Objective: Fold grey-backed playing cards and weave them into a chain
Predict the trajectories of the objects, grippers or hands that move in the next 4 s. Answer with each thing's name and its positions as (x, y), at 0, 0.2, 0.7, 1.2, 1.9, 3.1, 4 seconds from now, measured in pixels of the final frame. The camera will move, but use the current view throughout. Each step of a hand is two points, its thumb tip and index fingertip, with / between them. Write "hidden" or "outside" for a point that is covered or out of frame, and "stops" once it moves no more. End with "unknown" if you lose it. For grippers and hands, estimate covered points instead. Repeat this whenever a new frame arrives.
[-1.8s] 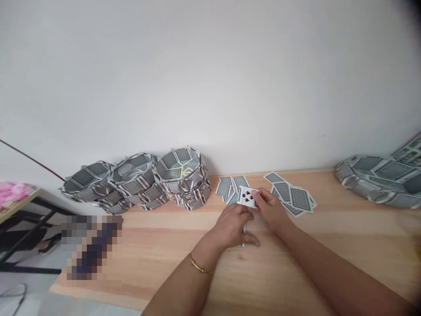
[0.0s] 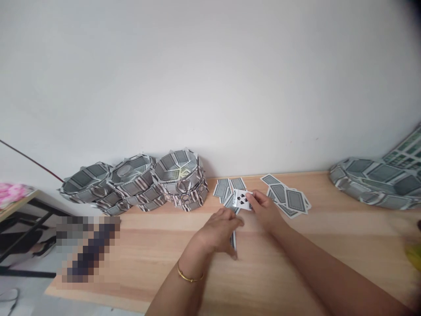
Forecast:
folded grey-backed spades card: (242, 200) (242, 199) (242, 197) (238, 203) (238, 206) stops
folded grey-backed playing card: (234, 239) (234, 236) (231, 219) (231, 212) stops
left hand: (239, 262)/(245, 225) (237, 253)/(241, 225) (233, 220)/(236, 209) (232, 212)/(227, 199) (233, 206)/(229, 199) (244, 224)/(238, 200) (245, 225)/(240, 200)
right hand: (247, 194)/(253, 205) (247, 194)/(253, 205) (247, 194)/(250, 203) (241, 202)/(243, 206) (240, 207)/(242, 210) (239, 226)/(231, 200) (238, 222)/(233, 200)

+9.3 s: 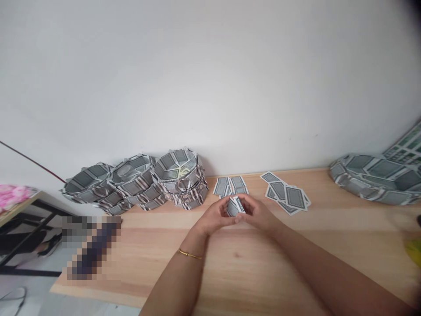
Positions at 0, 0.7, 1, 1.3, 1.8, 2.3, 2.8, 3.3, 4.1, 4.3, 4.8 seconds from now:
folded grey-backed playing card: (233, 208) (226, 200) (224, 199) (230, 204) (233, 207) (233, 208) (233, 208) (233, 208) (233, 206) (234, 205) hidden
left hand: (242, 223)/(241, 198) (234, 209)/(229, 190) (232, 208)/(224, 186) (238, 216)/(234, 192) unknown
right hand: (236, 218)/(232, 198) (236, 218)/(233, 200) (235, 215)/(234, 200) (237, 209)/(236, 193) (236, 216)/(238, 195) (236, 219)/(237, 197) (236, 218)/(236, 197) (235, 218)/(234, 198) (237, 213)/(233, 196) (238, 211)/(234, 196) (239, 203)/(238, 196)

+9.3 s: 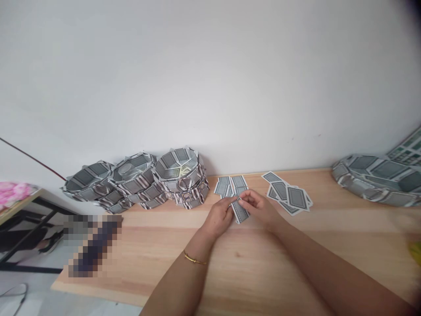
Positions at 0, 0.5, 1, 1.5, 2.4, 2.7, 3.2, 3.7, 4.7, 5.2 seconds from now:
folded grey-backed spades card: (240, 212) (240, 211) (240, 211) (238, 211) (232, 205) (234, 206) (229, 206) (234, 211) (229, 212) (226, 212)
left hand: (233, 207)/(242, 198) (235, 207)/(242, 198) (235, 206)/(242, 198) (233, 204)/(241, 200) (231, 203)/(238, 204) (234, 208)/(240, 206) (237, 210)/(238, 213) (238, 208)/(242, 211) (236, 208)/(234, 211) (231, 201)/(228, 203)
right hand: (240, 201)/(240, 199) (240, 201)/(240, 200) (240, 202)/(240, 201) (241, 200)/(241, 201) (240, 203)/(237, 203) (239, 205)/(235, 202) (240, 206)/(236, 204) (240, 203)/(245, 209) (240, 209)/(232, 198) (245, 202)/(240, 198)

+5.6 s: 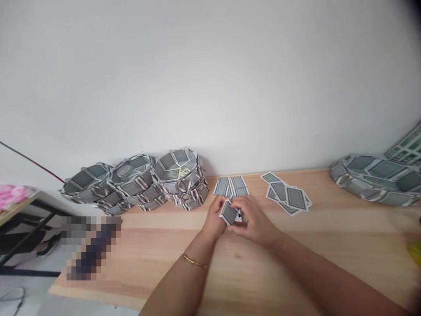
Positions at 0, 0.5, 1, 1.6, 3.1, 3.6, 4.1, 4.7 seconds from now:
folded grey-backed spades card: (228, 212) (236, 203) (230, 202) (230, 204) (231, 205) (236, 211) (242, 212) (231, 209)
folded grey-backed playing card: (238, 214) (243, 195) (237, 201) (237, 204) (237, 197) (243, 202) (240, 199) (238, 212)
left hand: (232, 203)/(229, 207) (238, 210)/(229, 197) (240, 215)/(230, 191) (241, 217)/(231, 192) (225, 199)/(228, 192) (228, 198)/(239, 197) (234, 203)/(235, 200) (230, 203)/(229, 202)
right hand: (232, 226)/(230, 208) (245, 203)/(244, 189) (243, 210)/(235, 196) (241, 211)/(233, 199) (250, 196)/(241, 189) (241, 207)/(235, 199) (243, 200)/(243, 200) (243, 206)/(238, 202)

